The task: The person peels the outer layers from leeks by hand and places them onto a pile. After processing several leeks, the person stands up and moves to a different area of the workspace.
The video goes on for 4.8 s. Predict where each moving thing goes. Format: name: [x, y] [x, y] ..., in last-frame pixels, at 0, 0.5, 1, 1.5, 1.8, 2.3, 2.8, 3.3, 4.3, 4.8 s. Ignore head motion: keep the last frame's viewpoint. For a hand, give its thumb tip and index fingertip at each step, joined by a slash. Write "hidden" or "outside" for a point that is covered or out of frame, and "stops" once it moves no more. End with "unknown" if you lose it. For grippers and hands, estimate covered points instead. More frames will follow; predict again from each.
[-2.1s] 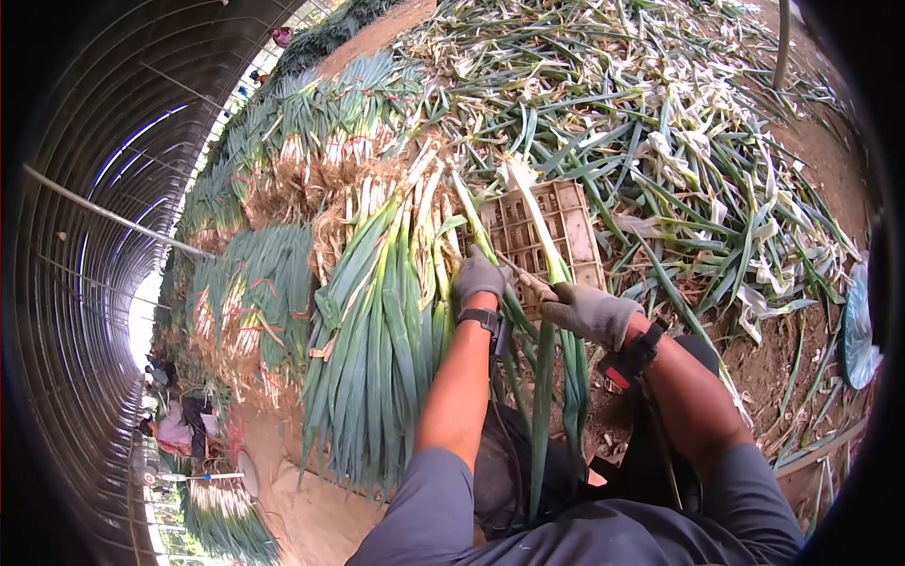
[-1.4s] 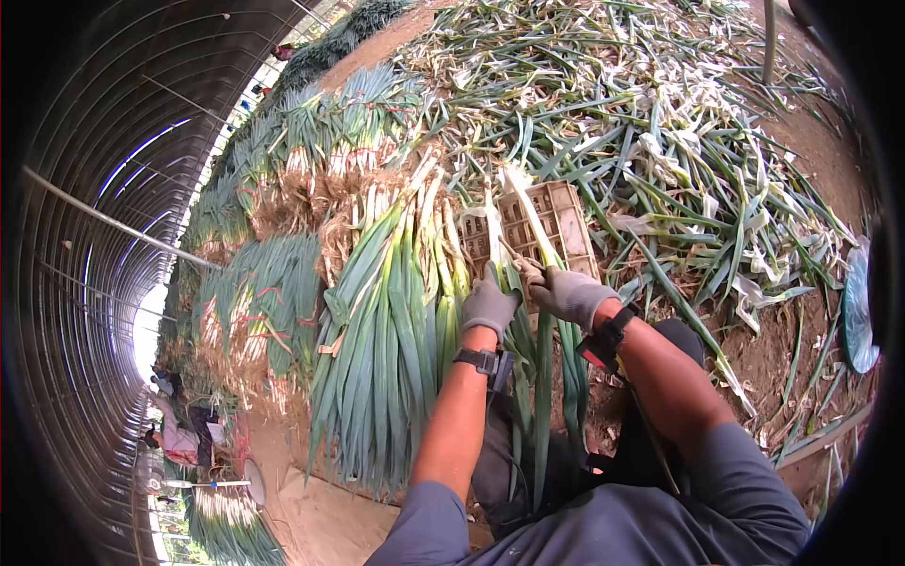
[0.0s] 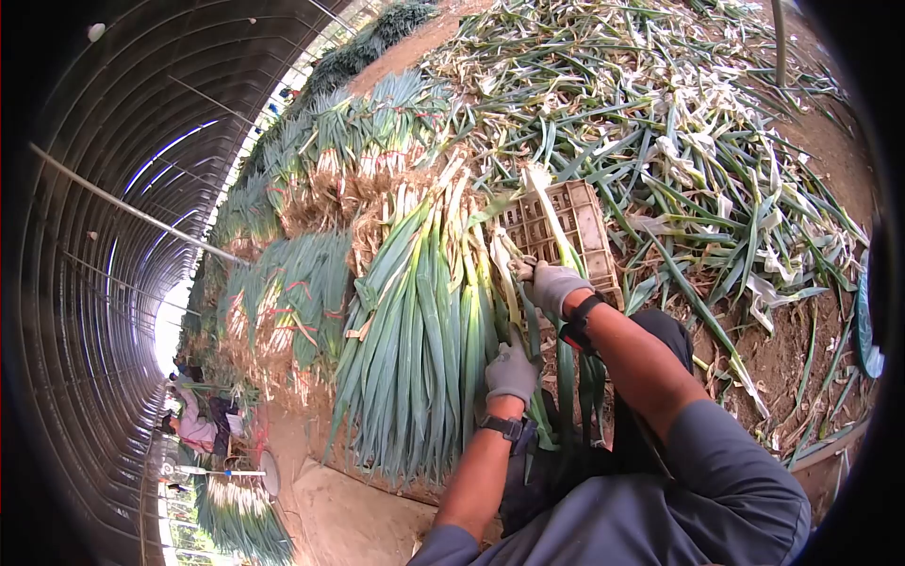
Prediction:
air blow gun with hose: [526, 269] [536, 256] [573, 216] [541, 230] [552, 231] [544, 230] [550, 237] [538, 236] [530, 224] [541, 262]
leek: [512, 333] [478, 271] [499, 226] [534, 277] stops
leek: hidden hidden hidden [402, 224] [406, 222] [383, 219] [427, 242] [386, 232] [290, 148] [497, 240]
left hand: [540, 359]/[508, 325] [498, 278]/[460, 247] [515, 223]/[494, 208] [406, 238]/[399, 237] [411, 237]/[397, 229] [391, 222]/[380, 223] [447, 259]/[431, 225] [399, 247]/[379, 229] [301, 131]/[300, 132] [511, 246]/[485, 231]
right hand: [527, 275]/[528, 269] [547, 270]/[554, 282] [574, 226]/[579, 247] [548, 246]/[553, 265] [559, 249]/[564, 265] [547, 245]/[551, 263] [549, 247]/[554, 266] [537, 251]/[539, 267] [537, 242]/[537, 263] [547, 280]/[555, 286]

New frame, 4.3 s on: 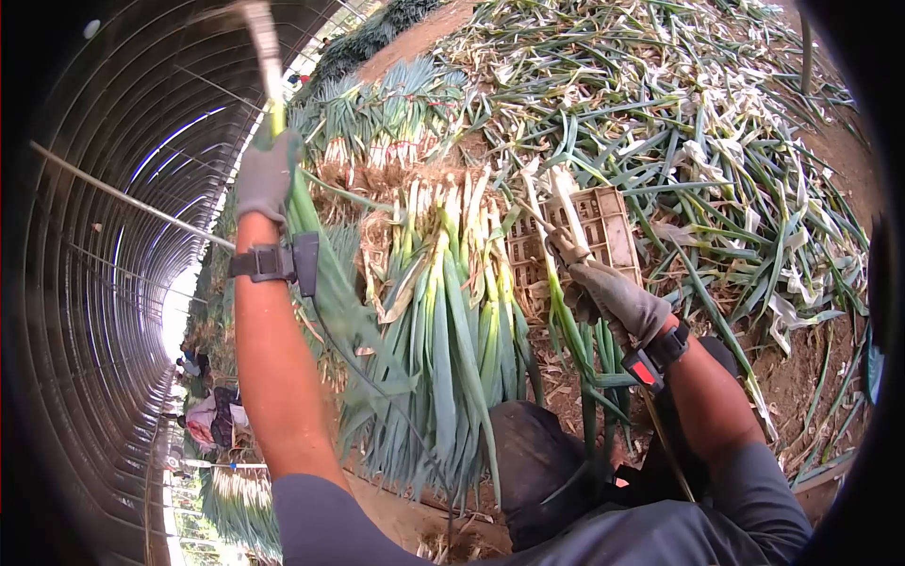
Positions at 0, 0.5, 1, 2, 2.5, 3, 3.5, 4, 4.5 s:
air blow gun with hose: [566, 248] [573, 288] [565, 281] [570, 278] [604, 251] [589, 245] [548, 292] [562, 290] [550, 301]
leek: [283, 156] [522, 257] [528, 285] [539, 326] [552, 248] [542, 275] [553, 285] stops
leek: hidden hidden hidden hidden [438, 260] [438, 260] [435, 265] [440, 264] [500, 261]
left hand: [297, 133]/[297, 133] [537, 260]/[508, 241] [543, 281]/[525, 265] [552, 320]/[530, 301] [568, 238]/[536, 219] [555, 269]/[546, 257] [447, 278]/[431, 274] [454, 280]/[426, 261] [511, 281]/[484, 252]
right hand: [573, 270]/[570, 292] [580, 312]/[585, 313] [563, 297]/[576, 305] [569, 289]/[579, 292] [606, 252]/[605, 276] [595, 262]/[594, 283] [556, 313]/[566, 335] [569, 303]/[574, 333] [558, 319]/[566, 323]

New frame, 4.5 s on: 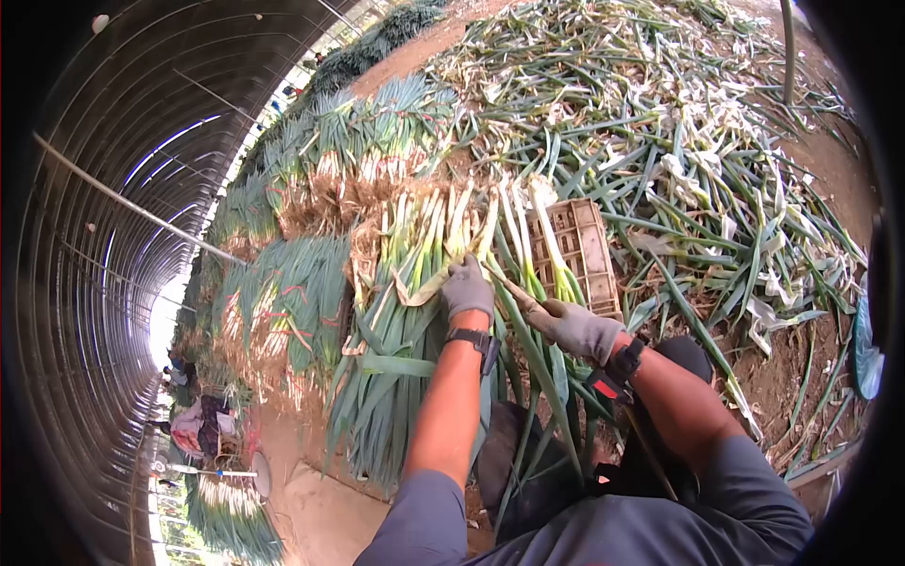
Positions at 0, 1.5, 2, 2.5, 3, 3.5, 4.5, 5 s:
air blow gun with hose: [523, 300] [512, 285] [519, 283] [580, 243] [556, 269] [545, 277] stops
leek: [479, 266] [501, 338] [458, 285] [468, 196] [541, 279] [541, 279] [541, 279] hidden
leek: hidden hidden hidden hidden hidden [422, 257] [472, 260] [502, 280]
left hand: [489, 286]/[465, 258] [515, 353]/[491, 319] [466, 293]/[442, 260] [488, 190]/[459, 174] [519, 287]/[509, 280] [424, 263]/[415, 263] [482, 261]/[467, 242] [515, 286]/[493, 265]
right hand: [530, 315]/[539, 321] [517, 288]/[534, 297] [530, 301]/[539, 310] [580, 247]/[584, 280] [565, 283]/[577, 302] [548, 289]/[560, 307] [552, 288]/[555, 309] [543, 292]/[561, 300]

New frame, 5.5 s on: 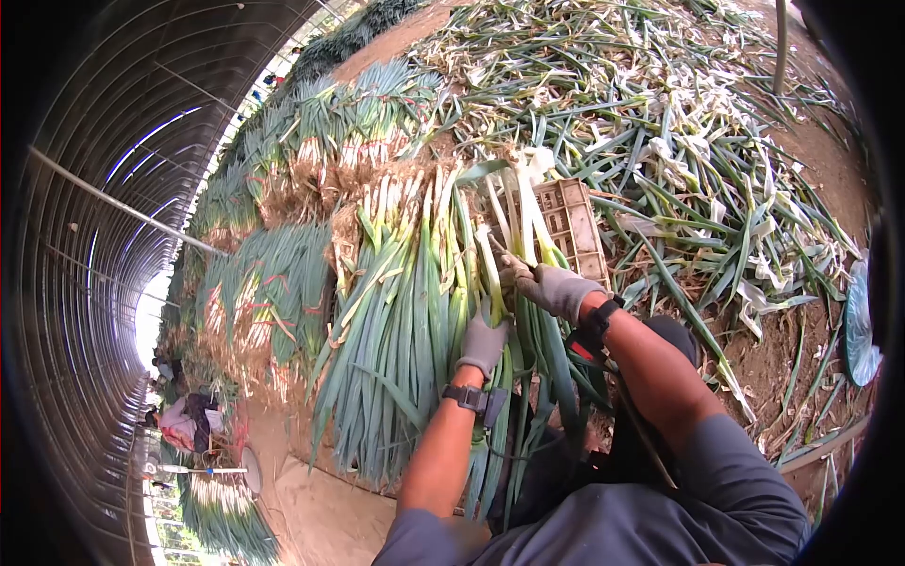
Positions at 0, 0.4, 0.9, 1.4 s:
air blow gun with hose: [518, 269] [506, 276] [512, 279] [600, 226]
leek: [496, 308] [492, 325] [493, 333] [500, 259]
left hand: [507, 319]/[493, 295] [502, 340]/[487, 315] [503, 352]/[485, 326] [510, 274]/[494, 240]
right hand: [519, 278]/[537, 287] [507, 279]/[528, 292] [508, 289]/[527, 304] [605, 245]/[610, 276]

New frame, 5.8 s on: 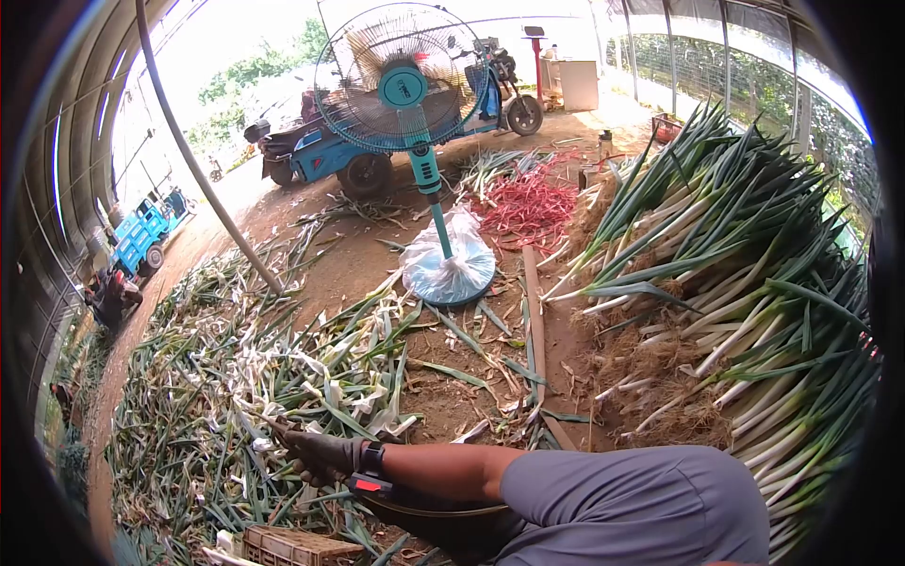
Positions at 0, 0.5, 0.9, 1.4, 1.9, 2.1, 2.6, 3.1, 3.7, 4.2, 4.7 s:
air blow gun with hose: hidden hidden hidden [240, 536] [239, 556] outside outside outside outside outside outside

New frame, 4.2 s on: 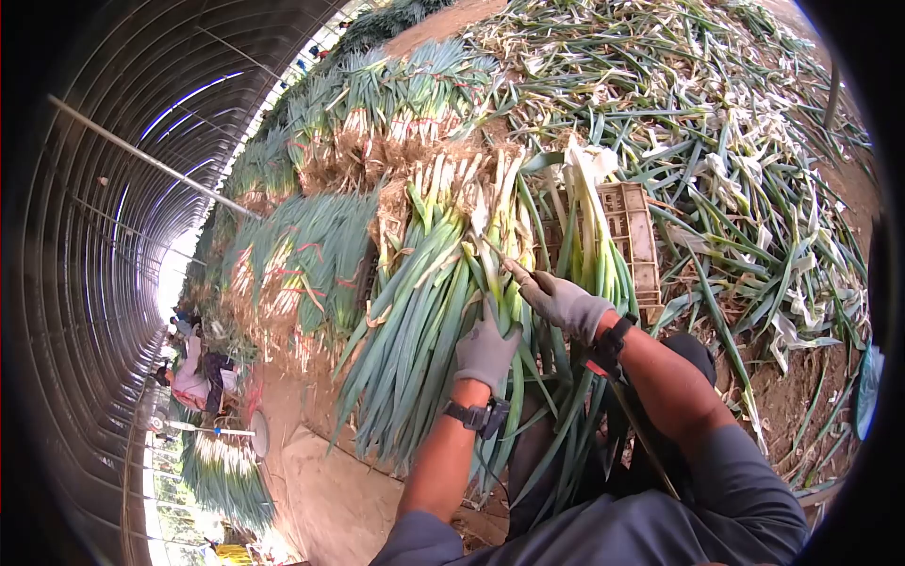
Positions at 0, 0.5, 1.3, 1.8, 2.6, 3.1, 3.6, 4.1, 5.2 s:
air blow gun with hose: [518, 273] [521, 272] [556, 266] [547, 260] [548, 238] [548, 244] [531, 255] [589, 222] [598, 208]
leek: [493, 300] [495, 325] [570, 233] stops
leek: hidden hidden [468, 244] [472, 244] [511, 230] [521, 280] [495, 308] [444, 155] [481, 125]
left hand: [522, 329]/[484, 295] [519, 349]/[480, 311] [494, 261]/[479, 246] [496, 248]/[477, 247] [526, 239]/[497, 217] [537, 299]/[509, 263] [498, 320]/[493, 305] [460, 158]/[448, 143] [504, 115]/[489, 114]
right hand: [525, 285]/[533, 286] [527, 283]/[535, 285] [568, 275]/[571, 300] [556, 272]/[558, 291] [557, 256]/[565, 266] [555, 256]/[563, 265] [538, 267]/[543, 264] [594, 230]/[591, 263] [608, 220]/[598, 255]

